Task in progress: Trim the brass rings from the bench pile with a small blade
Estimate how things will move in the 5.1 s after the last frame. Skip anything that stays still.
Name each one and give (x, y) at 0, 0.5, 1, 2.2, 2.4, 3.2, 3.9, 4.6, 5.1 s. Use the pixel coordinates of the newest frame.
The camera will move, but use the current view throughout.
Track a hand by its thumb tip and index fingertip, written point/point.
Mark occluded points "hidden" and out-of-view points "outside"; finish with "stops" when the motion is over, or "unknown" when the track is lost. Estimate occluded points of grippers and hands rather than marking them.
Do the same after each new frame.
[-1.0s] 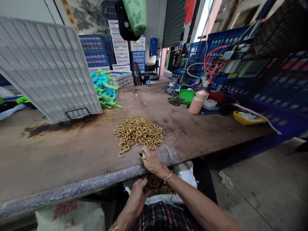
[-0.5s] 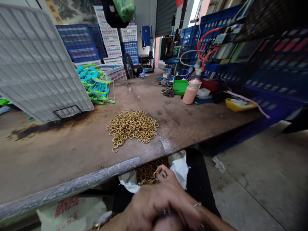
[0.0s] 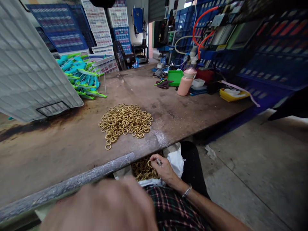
small blade with white handle: (158, 162) (148, 159) (139, 153) (133, 158) (133, 158) (131, 159) (124, 162) (123, 163) (114, 153)
brass ring: (150, 164) (139, 157) (132, 157) (127, 157) (127, 157) (124, 160) (116, 161) (114, 164) (105, 169)
right hand: (152, 162)/(150, 163) (142, 159)/(139, 158) (132, 154)/(135, 159) (137, 161)/(131, 160) (136, 161)/(131, 160) (134, 160)/(131, 160) (127, 164)/(123, 164) (125, 165)/(122, 167) (117, 154)/(114, 151)

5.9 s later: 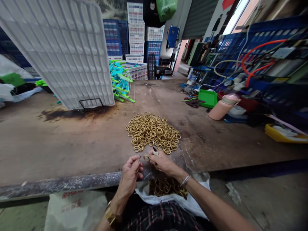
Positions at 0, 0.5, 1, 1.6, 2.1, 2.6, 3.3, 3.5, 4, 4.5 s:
small blade with white handle: (155, 152) (157, 156) (156, 161) (149, 160) (140, 151) (156, 147) (155, 155) (154, 157) (151, 163) (149, 164)
brass ring: (146, 157) (150, 161) (149, 162) (149, 165) (133, 177) (136, 171) hidden hidden hidden hidden
brass ring: hidden hidden hidden hidden hidden (149, 150) (148, 161) (147, 163) stops
left hand: (140, 159)/(139, 158) (150, 161)/(149, 166) (149, 161)/(149, 166) (149, 166)/(149, 173) (136, 165)/(135, 167) (139, 160)/(138, 162) (148, 163)/(149, 165) (148, 162)/(147, 166) (145, 162)/(145, 166) (146, 162)/(144, 167)
right hand: (148, 155)/(151, 159) (151, 158)/(154, 163) (153, 161)/(152, 165) (152, 163)/(149, 161) (143, 153)/(141, 149) (151, 148)/(151, 151) (149, 158)/(150, 160) (148, 159)/(150, 162) (152, 164)/(149, 165) (151, 167)/(148, 164)

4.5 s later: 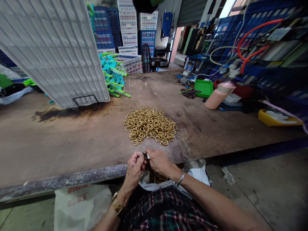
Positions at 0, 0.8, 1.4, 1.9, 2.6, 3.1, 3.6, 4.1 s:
small blade with white handle: (147, 156) (142, 140) (154, 142) (154, 147) (152, 149) (151, 150) (148, 156) (149, 146)
brass ring: (143, 156) (134, 165) hidden hidden hidden hidden hidden hidden
brass ring: hidden hidden (147, 144) (146, 152) (146, 152) (146, 152) (144, 155) (146, 156)
left hand: (144, 154)/(143, 159) (136, 154)/(137, 154) (140, 150)/(139, 147) (145, 152)/(144, 155) (146, 153)/(146, 156) (144, 153)/(144, 157) (145, 153)/(145, 158) (145, 155)/(145, 162)
right hand: (150, 158)/(146, 156) (144, 141)/(143, 139) (148, 144)/(149, 147) (147, 149)/(151, 155) (148, 150)/(148, 154) (151, 152)/(148, 154) (150, 157)/(147, 156) (152, 149)/(149, 146)

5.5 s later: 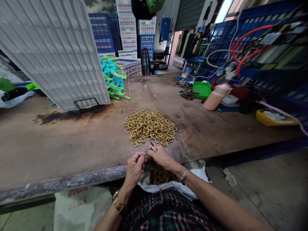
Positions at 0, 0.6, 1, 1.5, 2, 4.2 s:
small blade with white handle: (154, 148) (154, 150) (147, 157) (146, 157) (142, 144) (173, 150)
brass ring: (146, 153) (145, 154) (143, 156) (142, 157) (137, 170) hidden
left hand: (145, 155)/(147, 157) (144, 154)/(144, 158) (144, 154)/(144, 158) (143, 156)/(142, 161) (139, 157)/(140, 161) (172, 154)/(167, 157)
right hand: (148, 151)/(148, 154) (149, 151)/(147, 154) (150, 159)/(147, 158) (149, 158)/(147, 157) (145, 145)/(144, 142) (169, 149)/(167, 152)

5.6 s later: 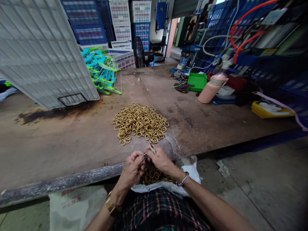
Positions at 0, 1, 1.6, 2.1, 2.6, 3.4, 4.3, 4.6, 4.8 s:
small blade with white handle: (153, 150) (156, 145) (145, 140) (147, 139) (157, 143) (153, 150) (147, 156) (145, 148) (140, 141)
brass ring: (145, 154) (155, 171) hidden hidden hidden hidden hidden hidden hidden
brass ring: hidden hidden hidden hidden (147, 145) (146, 153) (144, 155) (150, 160) (140, 157)
left hand: (145, 155)/(143, 158) (155, 170)/(151, 175) (151, 169)/(150, 169) unknown
right hand: (147, 149)/(146, 155) (159, 148)/(155, 144) (150, 140)/(147, 137) (152, 140)/(147, 139) (151, 144)/(150, 149) (147, 150)/(148, 155) (149, 159)/(145, 157) (148, 152)/(146, 150) (144, 142)/(141, 137)

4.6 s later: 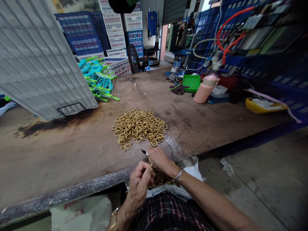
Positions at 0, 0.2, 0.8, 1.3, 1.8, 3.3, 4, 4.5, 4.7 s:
small blade with white handle: (146, 153) (141, 146) (139, 143) (137, 141) (144, 150) (142, 159) (143, 143) (141, 148) (142, 148)
brass ring: (151, 166) (141, 163) (133, 168) (131, 173) hidden hidden hidden hidden hidden
brass ring: hidden hidden hidden hidden (137, 152) (138, 158) (133, 175) (133, 174) (132, 172)
left hand: (149, 165)/(150, 172) (140, 160)/(143, 164) (132, 159)/(132, 164) (134, 162)/(133, 160) (134, 154)/(134, 154) (139, 157)/(140, 161) (134, 160)/(136, 166) (135, 161)/(134, 162) (135, 159)/(135, 160)
right hand: (149, 157)/(147, 155) (144, 147)/(141, 142) (142, 144)/(141, 140) (138, 142)/(139, 139) (139, 151)/(140, 152) (144, 160)/(142, 159) (147, 144)/(145, 141) (147, 147)/(143, 144) (147, 150)/(143, 147)

